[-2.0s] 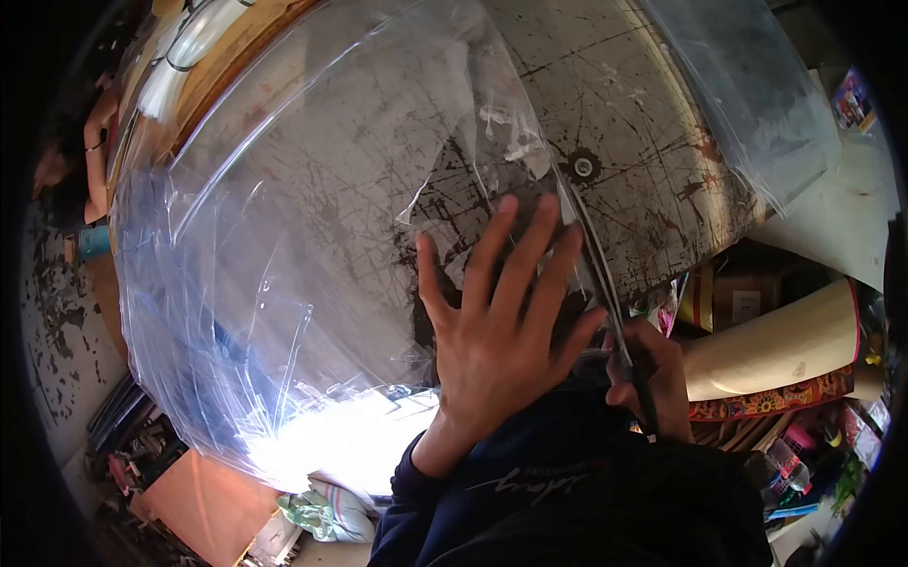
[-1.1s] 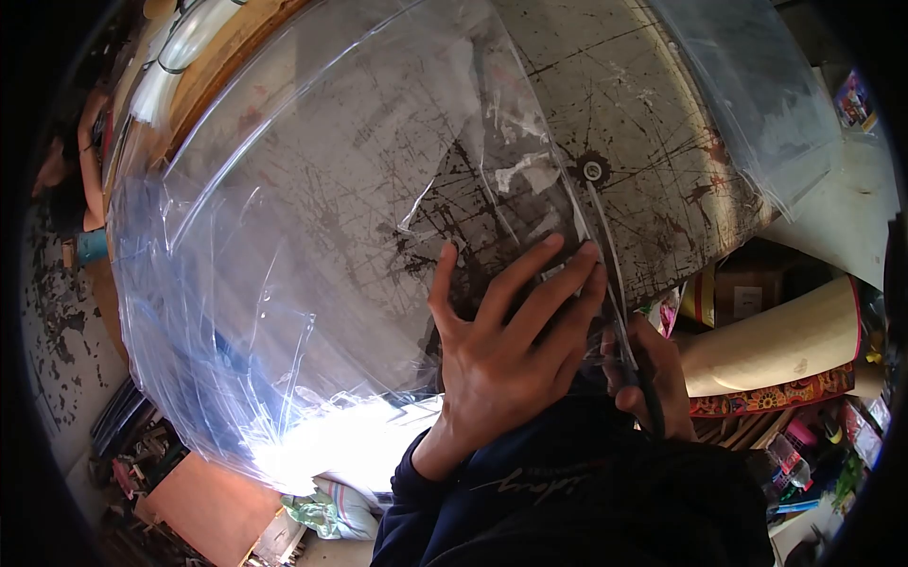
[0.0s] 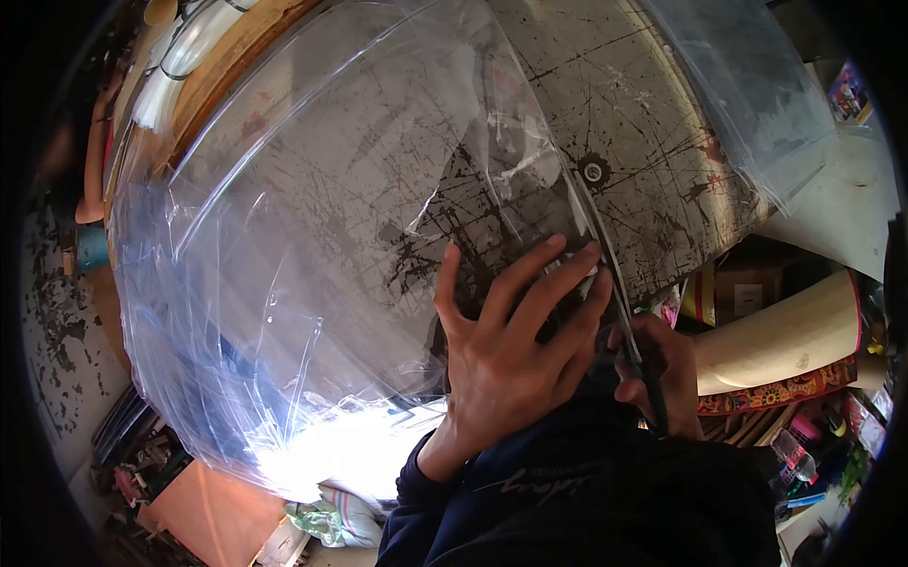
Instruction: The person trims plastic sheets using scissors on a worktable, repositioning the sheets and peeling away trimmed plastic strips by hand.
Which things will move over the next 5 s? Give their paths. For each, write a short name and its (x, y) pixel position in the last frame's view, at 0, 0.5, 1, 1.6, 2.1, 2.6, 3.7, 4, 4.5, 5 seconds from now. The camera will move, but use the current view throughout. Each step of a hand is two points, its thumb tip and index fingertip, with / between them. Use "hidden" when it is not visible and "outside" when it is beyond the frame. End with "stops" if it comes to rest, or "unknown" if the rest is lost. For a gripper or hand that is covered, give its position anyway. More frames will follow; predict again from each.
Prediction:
large black-handled scissors: (627, 326) (628, 330) (630, 333) (628, 336) (631, 333) (634, 334) (688, 202) (675, 172) (686, 225) (686, 225)
clear plastic sheet: (383, 198) (383, 199) (381, 200) (379, 205) (380, 209) (382, 212) (377, 209) (375, 215) (368, 219) (361, 225)
right hand: (607, 403)/(616, 342) (594, 400)/(612, 336) (603, 397)/(618, 334) (589, 395)/(617, 335) (594, 393)/(620, 326) (607, 393)/(629, 310) (655, 281)/(703, 229) (665, 257)/(707, 201) (620, 304)/(613, 261) (633, 208)/(640, 193)

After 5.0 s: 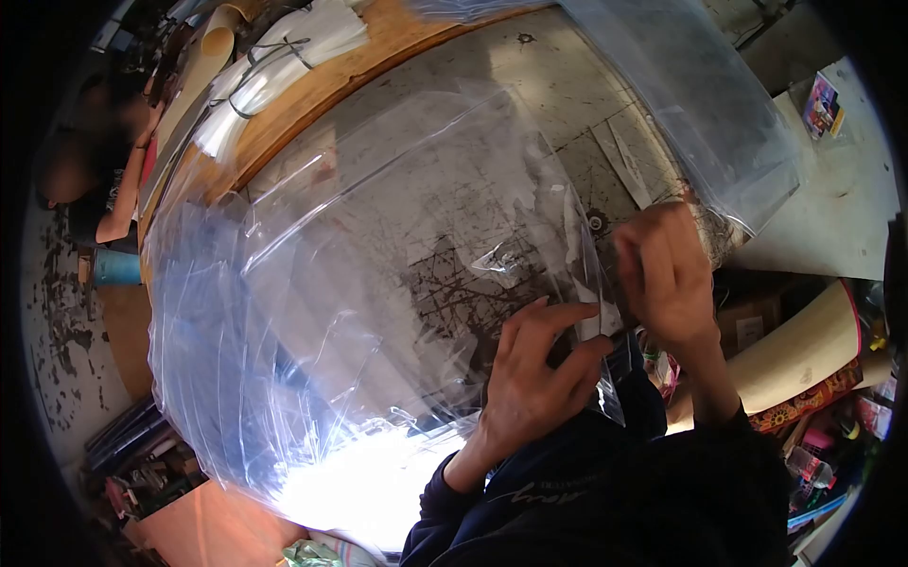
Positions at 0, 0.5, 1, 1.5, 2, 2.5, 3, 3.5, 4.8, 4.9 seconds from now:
clear plastic sheet: (423, 262) (423, 282) (511, 224) (705, 98) (700, 101) (703, 125) stops
clear plastic sheet: hidden hidden hidden (278, 341) (267, 384) (369, 303) (403, 299) (401, 292) (419, 257) (429, 249)
left hand: (588, 354)/(597, 342) (603, 345)/(616, 298) (444, 442)/(442, 417) (295, 426)/(247, 404) (386, 432)/(361, 392) (534, 302)/(514, 257) (539, 447)/(507, 389) (490, 415)/(484, 378) (513, 329)/(494, 343) (560, 349)/(527, 344)
right hand: (623, 245)/(626, 233) (476, 184)/(473, 94) (694, 65)/(668, 38) (802, 187)/(789, 174) (780, 177)/(795, 183) (686, 238)/(703, 151) (705, 238)/(712, 198) (581, 372)/(584, 351) (558, 399)/(563, 373) (587, 370)/(583, 356)

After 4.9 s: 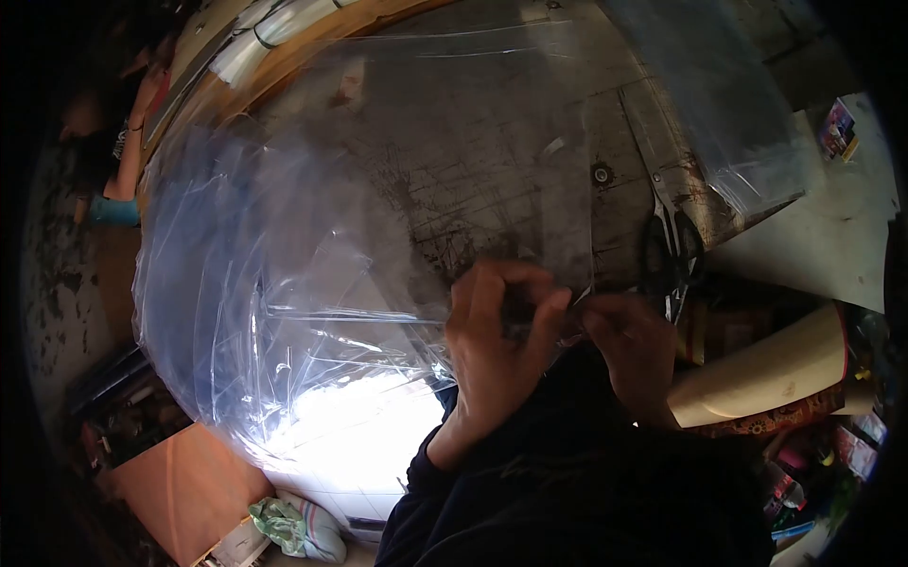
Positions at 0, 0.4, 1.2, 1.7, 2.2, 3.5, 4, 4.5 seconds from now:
large black-handled scissors: (661, 191) (661, 191) (672, 235) (635, 317) (630, 312) stops
clear plastic sheet: (433, 177) (430, 191) (446, 205) (447, 206) (448, 213) (457, 223) stops
left hand: (556, 285)/(523, 276) (598, 320)/(583, 278) (596, 319)/(591, 302) (603, 316)/(589, 304) (600, 316)/(596, 296) stops
right hand: (579, 321)/(576, 306) (612, 292)/(605, 280) (673, 297)/(695, 236) (618, 365)/(649, 321) (607, 393)/(624, 339) (612, 384)/(620, 326) stops

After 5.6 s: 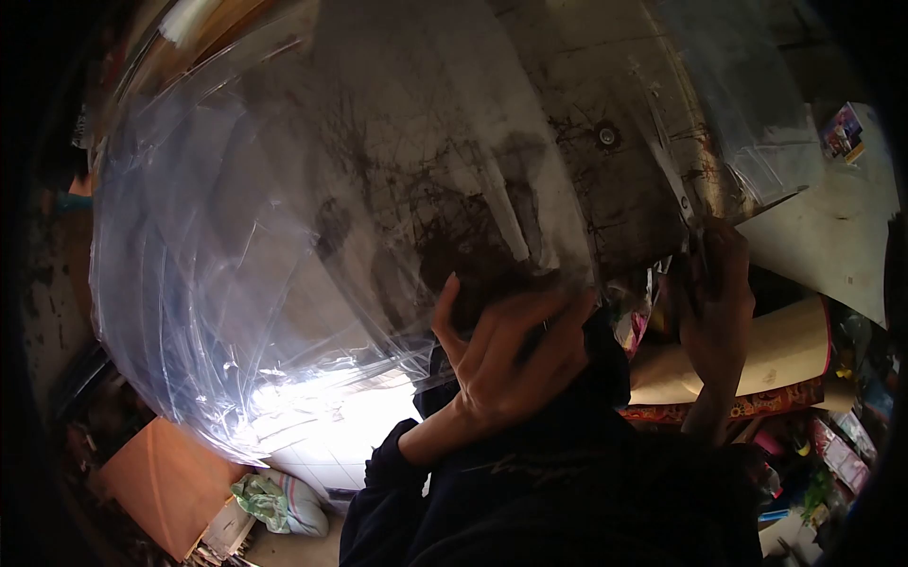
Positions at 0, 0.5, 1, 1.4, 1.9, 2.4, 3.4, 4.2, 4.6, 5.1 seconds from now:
large black-handled scissors: (685, 210) (662, 163) (662, 171) stops
clear plastic sheet: (397, 184) (366, 183) (351, 172) (355, 171) (383, 186) (381, 197) (373, 188) (472, 159) (431, 165) (465, 162)
left hand: (563, 329)/(582, 301) (543, 344)/(561, 325) (564, 340)/(559, 334) (562, 334)/(561, 342) (552, 375)/(553, 390) (560, 386)/(548, 390) (525, 370)/(515, 377) (379, 365)/(321, 328) (382, 360)/(335, 342) (437, 371)/(395, 370)
right hand: (670, 279)/(698, 227) (671, 241)/(681, 199) (602, 337)/(595, 325) (588, 308)/(582, 291) outside unknown

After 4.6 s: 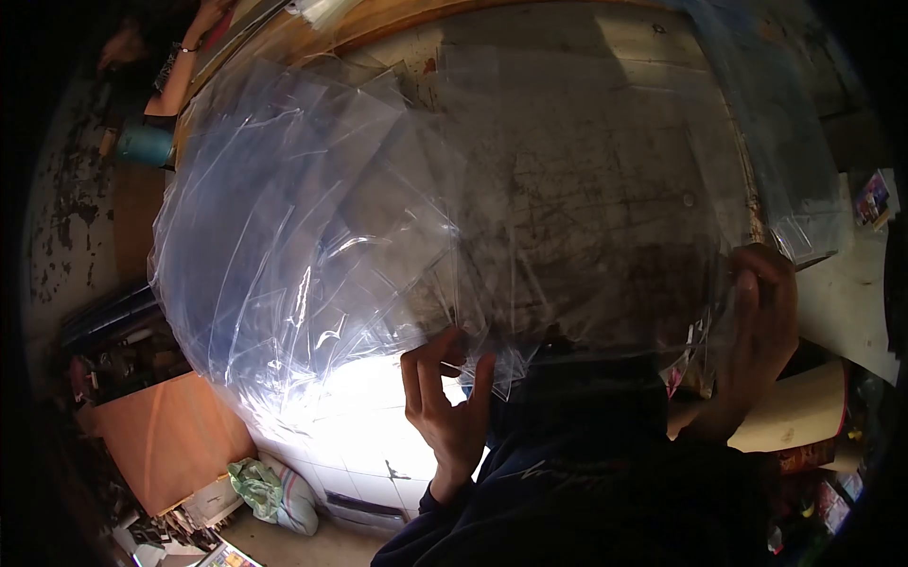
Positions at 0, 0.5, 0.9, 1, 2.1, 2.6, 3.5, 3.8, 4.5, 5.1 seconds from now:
large black-handled scissors: (722, 232) (722, 232) (722, 232) (722, 232) (722, 232) (722, 232) (722, 232) (722, 232) (731, 240) (647, 332)
clear plastic sheet: (582, 198) (597, 202) (595, 205) (596, 204) (597, 216) (567, 242) (465, 201) (473, 199) (471, 201) (478, 207)
left hand: (486, 355)/(455, 330) (539, 368)/(511, 359) (461, 325)/(449, 290) (463, 308)/(452, 271) (489, 382)/(468, 349) (428, 438)/(416, 448) (607, 325)/(599, 281) (607, 330)/(600, 284) (607, 332)/(618, 314) (610, 337)/(619, 326)
right hand: (743, 270)/(740, 257) (526, 350)/(525, 339) (542, 338)/(531, 338) (554, 342)/(550, 344) (580, 341)/(576, 344) (551, 394)/(548, 392) (629, 323)/(636, 291) (637, 315)/(631, 300) (735, 300)/(751, 254) (619, 395)/(659, 349)

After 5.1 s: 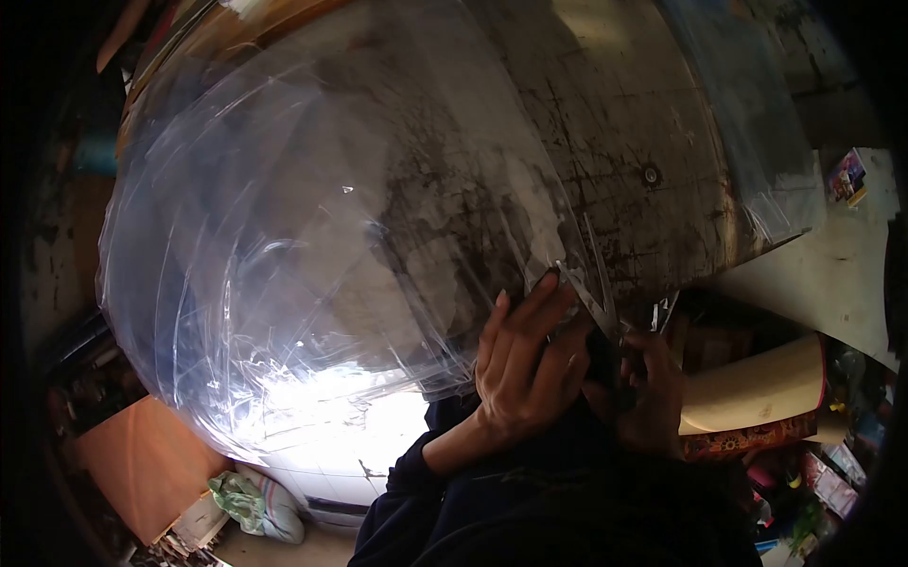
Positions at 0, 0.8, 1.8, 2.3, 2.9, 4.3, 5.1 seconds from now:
large black-handled scissors: (609, 323) (611, 328) (615, 339) stops
clear plastic sheet: (404, 196) (419, 199) (426, 211) (424, 214) (425, 215) stops
left hand: (566, 334)/(575, 322) (566, 331)/(586, 315) (570, 337)/(590, 312) (567, 337)/(591, 312) (565, 340)/(588, 314) (586, 341)/(589, 315) (586, 343)/(587, 316)
right hand: (581, 393)/(623, 342) (580, 405)/(602, 351) (590, 403)/(600, 356) (598, 405)/(602, 349) (602, 406)/(605, 346) (586, 404)/(601, 338) (590, 402)/(599, 339)

